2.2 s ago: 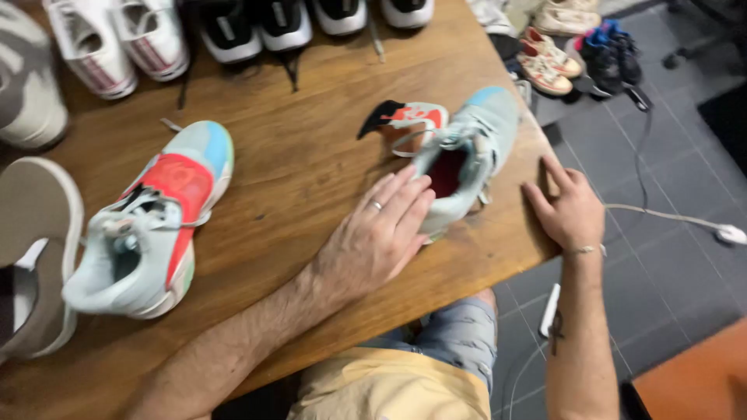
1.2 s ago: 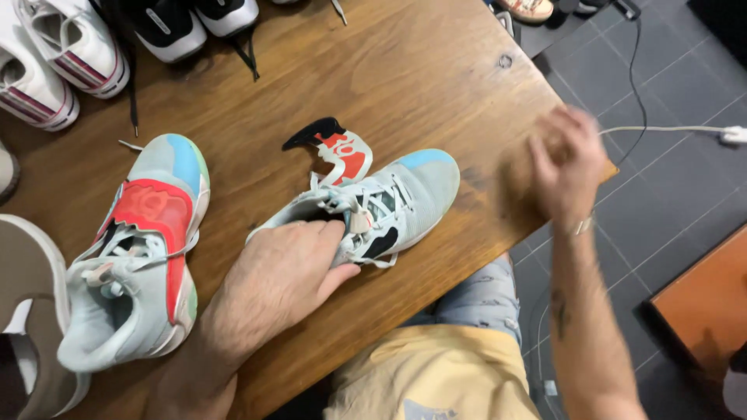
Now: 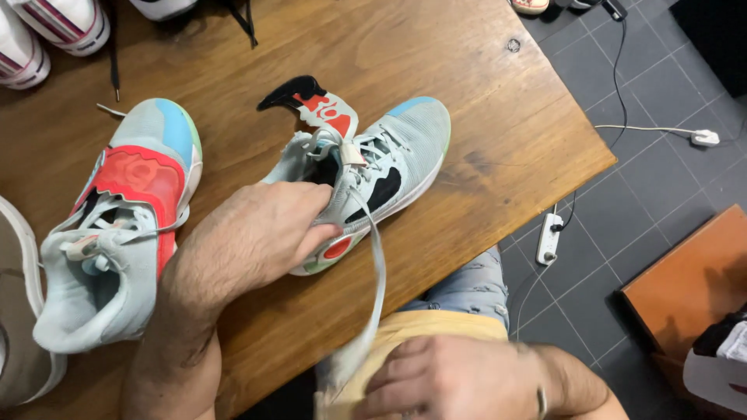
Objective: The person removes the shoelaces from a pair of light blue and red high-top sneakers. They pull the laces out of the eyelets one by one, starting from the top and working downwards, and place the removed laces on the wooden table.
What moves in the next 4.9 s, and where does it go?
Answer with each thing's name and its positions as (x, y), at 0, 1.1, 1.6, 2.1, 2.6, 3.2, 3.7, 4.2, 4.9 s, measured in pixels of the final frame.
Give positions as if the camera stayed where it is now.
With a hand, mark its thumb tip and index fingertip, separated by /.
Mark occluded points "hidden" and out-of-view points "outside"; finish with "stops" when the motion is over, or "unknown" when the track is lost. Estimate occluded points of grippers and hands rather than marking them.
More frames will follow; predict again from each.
light blue sneaker with open red strap: (364, 181) (365, 183) (358, 195) (353, 182) (362, 179) (359, 212) (356, 215) (372, 201) (368, 194)
pale flat shoelace: (371, 228) (350, 212) (341, 207) (348, 204) (356, 191) (348, 229) (343, 238) (367, 215) (361, 219)
left hand: (337, 232)/(306, 225) (347, 223)/(360, 209) (331, 202)/(320, 205) (351, 281)/(407, 250) (365, 265)/(340, 230) (288, 226)/(311, 227) (287, 235)/(304, 235) (352, 223)/(325, 234) (342, 240)/(358, 227)
right hand: outside (356, 222)/(366, 213) (388, 242)/(395, 246) (383, 249)/(377, 227) (365, 292)/(363, 259) (365, 319)/(352, 318) (357, 320)/(345, 313) (377, 274)/(379, 248) (364, 245)/(363, 247)

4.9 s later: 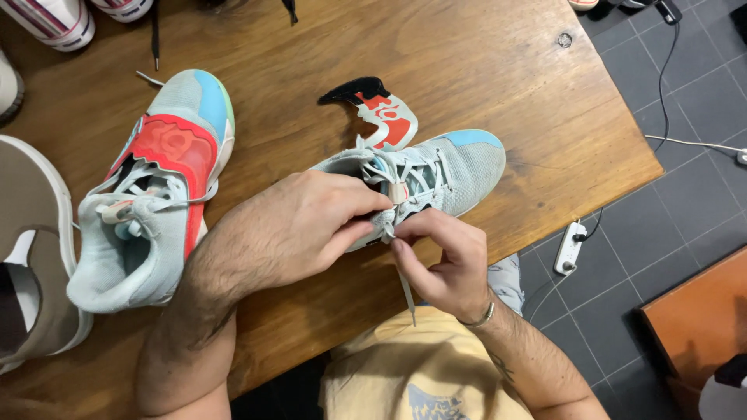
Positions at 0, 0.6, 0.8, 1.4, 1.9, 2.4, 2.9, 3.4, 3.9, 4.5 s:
light blue sneaker with open red strap: (406, 184) (410, 188) (411, 187) (407, 190) (404, 185) (395, 178) (393, 179) stops
pale flat shoelace: (394, 210) (394, 213) (393, 212) (392, 213) (391, 208) (394, 202) (388, 197) (382, 187) (390, 175) (373, 183)
left hand: (376, 229)/(392, 217) (377, 214)/(401, 215) (380, 213)/(386, 215) (363, 245)/(358, 208) (378, 236)/(355, 208) (374, 248)/(368, 225) (374, 198)/(367, 203) (374, 197)/(376, 199) (377, 208)/(391, 197) (353, 195)/(335, 200)
right hand: (396, 236)/(395, 238) (396, 232)/(399, 221) (393, 232)/(395, 217) (392, 244)/(399, 249) (389, 234)/(403, 237) (383, 246)/(401, 226) (389, 235)/(400, 220) (424, 218)/(401, 216) (428, 219)/(401, 216) (392, 230)/(407, 209)

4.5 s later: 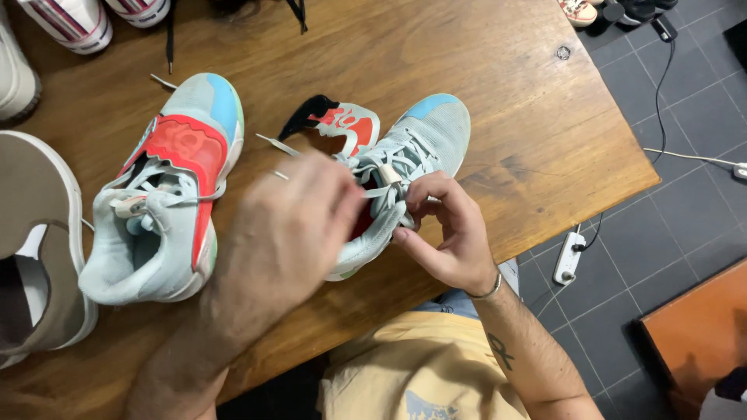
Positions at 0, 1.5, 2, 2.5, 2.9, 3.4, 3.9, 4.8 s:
light blue sneaker with open red strap: (394, 181) (374, 193) (369, 186) (374, 185) (370, 186) (377, 185) (369, 192) (374, 192)
pale flat shoelace: (379, 181) (387, 165) (387, 159) (350, 157) (349, 166) (313, 156) (353, 168) (355, 159)
left hand: (361, 191)/(343, 196) (369, 157)/(379, 154) (378, 153)/(378, 162) (341, 122)/(331, 116) (317, 154)/(333, 162) (35, 9)/(83, 68) (347, 211)/(341, 162) (335, 172)/(336, 153)
right hand: (397, 227)/(411, 208) (396, 194)/(382, 154) (412, 178)/(408, 194) (426, 195)/(414, 197) (426, 198)/(414, 196) (423, 195)/(416, 182) (370, 175)/(384, 184) (336, 180)/(369, 174)

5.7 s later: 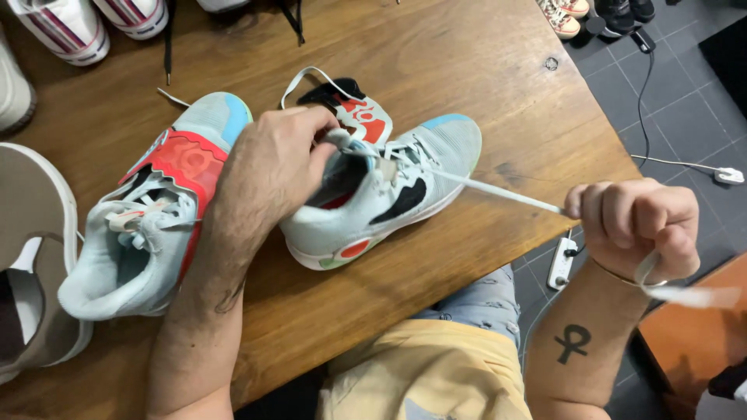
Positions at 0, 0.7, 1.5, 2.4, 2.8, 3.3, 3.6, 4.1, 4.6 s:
light blue sneaker with open red strap: (383, 192) (386, 194) (380, 196) (373, 203) (377, 195) (392, 189) (390, 189) (388, 191) (408, 183)
pale flat shoelace: (438, 173) (452, 168) (370, 161) (366, 165) (391, 174) (418, 185) (420, 182) (455, 183) (434, 183)
left hand: (331, 145)/(332, 136) (363, 180)/(373, 168) (335, 171)/(341, 146) (335, 166)/(342, 141) (336, 163)/(339, 140) (336, 167)/(343, 145) (336, 169)/(346, 143) (332, 169)/(344, 137) (429, 244)/(394, 158)
right hand: (667, 229)/(655, 239) (624, 144)/(629, 169) (372, 169)/(386, 166) (365, 186)/(382, 171) (415, 206)/(421, 205) (452, 231)/(466, 235) (455, 224)/(484, 234) outside/(728, 274) (442, 210)/(447, 182)

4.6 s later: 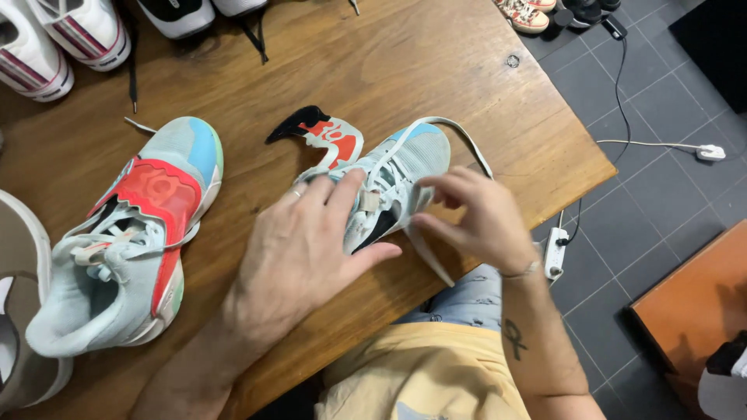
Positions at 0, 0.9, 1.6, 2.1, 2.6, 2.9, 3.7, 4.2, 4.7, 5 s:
light blue sneaker with open red strap: (373, 196) (375, 219) (374, 209) (373, 209) (371, 205) (376, 206) (369, 207) stops
pale flat shoelace: (403, 192) (386, 197) (372, 198) (370, 216) (388, 233) (411, 255) (373, 189) (373, 189) (381, 207) (369, 227)
left hand: (399, 254)/(357, 172) (349, 239)/(338, 222) (336, 209)/(345, 201) (346, 246)/(356, 185) (347, 244)/(356, 186) (348, 246)/(354, 192) (351, 233)/(359, 174) (344, 202)/(347, 166) (340, 256)/(334, 234) (342, 249)/(345, 227)
right hand: (413, 219)/(416, 190) (549, 113)/(533, 126) (350, 246)/(356, 240) (373, 275)/(398, 273) (478, 318)/(487, 316) (613, 338)/(603, 337) (385, 200)/(387, 194) (355, 238)/(363, 217) (360, 251)/(366, 253) (359, 358)/(329, 336)

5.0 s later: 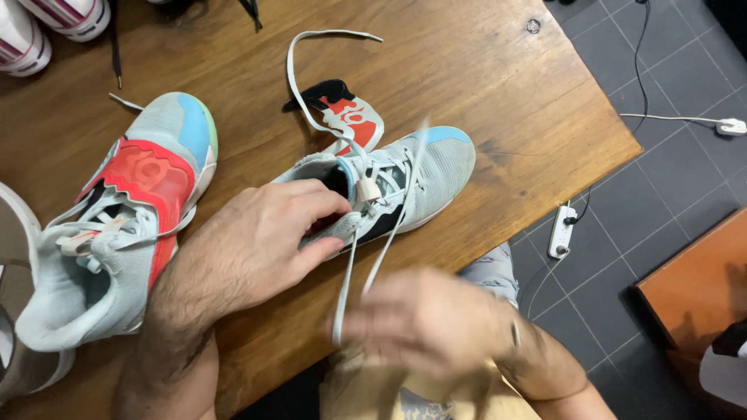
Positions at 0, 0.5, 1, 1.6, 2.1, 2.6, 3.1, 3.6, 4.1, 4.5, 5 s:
light blue sneaker with open red strap: (373, 189) (363, 187) (365, 192) (352, 200) (340, 218) (352, 206) (359, 200) (362, 201) (359, 200) (367, 199) (371, 202)
pale flat shoelace: (373, 216) (371, 206) (371, 206) (340, 205) (327, 195) (341, 208) (385, 210) (393, 218) (391, 259) (378, 232) (362, 233)
left hand: (344, 238)/(348, 214) (304, 227)/(351, 206) (313, 150)/(345, 138) (299, 159)/(313, 152) (320, 171)/(323, 157) (332, 171)/(328, 157) (332, 176)/(321, 158) (321, 172)/(323, 162) (321, 170)/(326, 164) (358, 209)/(352, 200) (261, 304)/(214, 300)
right hand: (364, 359)/(332, 333) (435, 198)/(435, 181) (421, 222)/(425, 212) (371, 180)/(362, 171) (328, 176)/(332, 175) (350, 213)/(391, 223) (494, 295)/(509, 284) (488, 310)/(489, 308) (550, 261)/(565, 276) (416, 197)/(404, 173) (431, 177)/(394, 182)

